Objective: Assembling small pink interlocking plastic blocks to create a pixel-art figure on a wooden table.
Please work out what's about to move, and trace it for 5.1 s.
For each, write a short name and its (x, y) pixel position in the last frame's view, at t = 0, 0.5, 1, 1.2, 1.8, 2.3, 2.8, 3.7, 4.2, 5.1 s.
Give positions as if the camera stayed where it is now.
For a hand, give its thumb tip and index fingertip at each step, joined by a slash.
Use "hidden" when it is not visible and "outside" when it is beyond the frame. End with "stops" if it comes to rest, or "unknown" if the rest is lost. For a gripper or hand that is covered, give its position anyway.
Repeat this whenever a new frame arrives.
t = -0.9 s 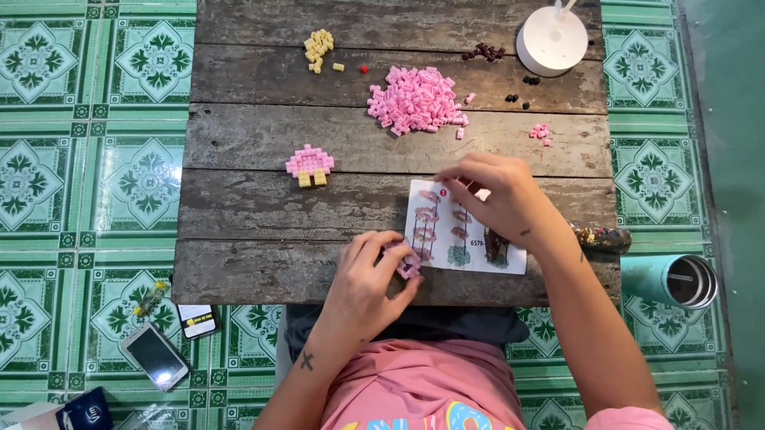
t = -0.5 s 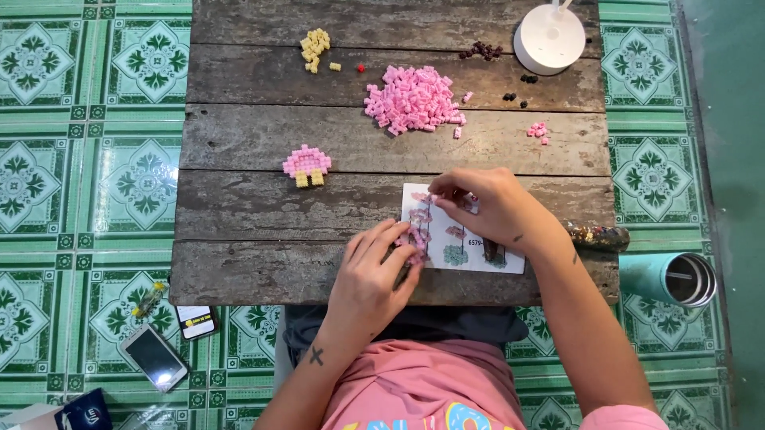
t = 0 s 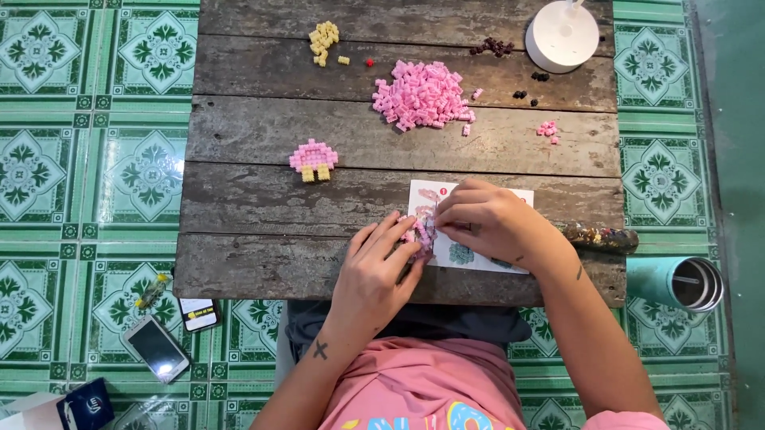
pink block ring assembly: (418, 235) (419, 235) (419, 235) (418, 236) (419, 235) (419, 235) (418, 233) (425, 244) (474, 237) (428, 240)
pink block figure with yellow feet: (313, 159) (313, 159) (313, 159) (313, 159) (313, 159) (313, 159) (313, 159) (320, 163) (426, 240) (428, 248)
left hand: (423, 257)/(419, 247) (421, 258)/(420, 249) (421, 259)/(419, 250) (421, 258)/(419, 249) (421, 258)/(419, 250) (424, 259)/(419, 250) (423, 258)/(419, 248) (325, 182)/(317, 152) (429, 263)/(428, 223) (414, 252)/(413, 241)
right hand: (440, 228)/(441, 227) (437, 235)/(436, 235) (435, 235)/(436, 235) (435, 235)/(436, 235) (437, 234)/(436, 234) (433, 232)/(435, 235) (432, 253)/(431, 240) (439, 263)/(441, 251) (494, 255)/(496, 248) (455, 244)/(450, 244)

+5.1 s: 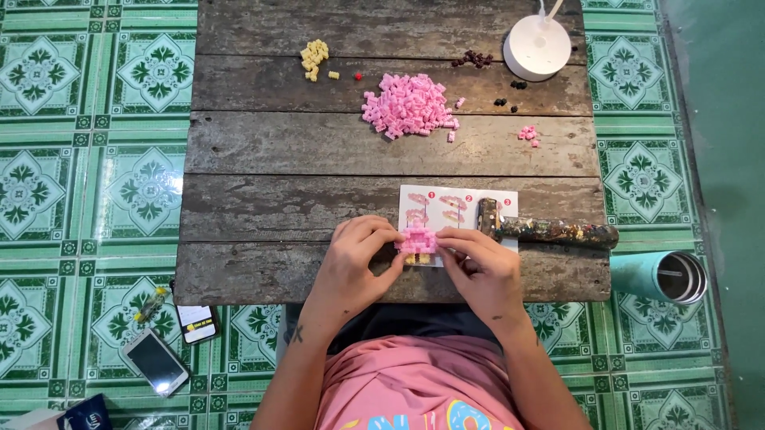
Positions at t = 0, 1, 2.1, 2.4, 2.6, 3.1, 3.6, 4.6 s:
pink block ring assembly: (417, 240) (426, 248) (432, 266) (430, 266) (430, 269) (427, 270) (427, 268) (437, 259)
pink block figure with yellow feet: (417, 248) (425, 254) (432, 265) (430, 265) (430, 268) (427, 269) (427, 268) (437, 262)
left hand: (404, 253)/(403, 242) (421, 267)/(425, 232) (429, 269)/(433, 255) (436, 278)/(437, 248) (432, 275)/(431, 262) (437, 279)/(436, 261) (428, 269)/(430, 259) (429, 271)/(431, 244)
right hand: (443, 244)/(438, 244) (446, 255)/(445, 260) (435, 265)/(431, 258) (430, 267)/(429, 258) (430, 267)/(425, 258) (426, 267)/(424, 257) (429, 266)/(425, 257) (445, 261)/(438, 250)

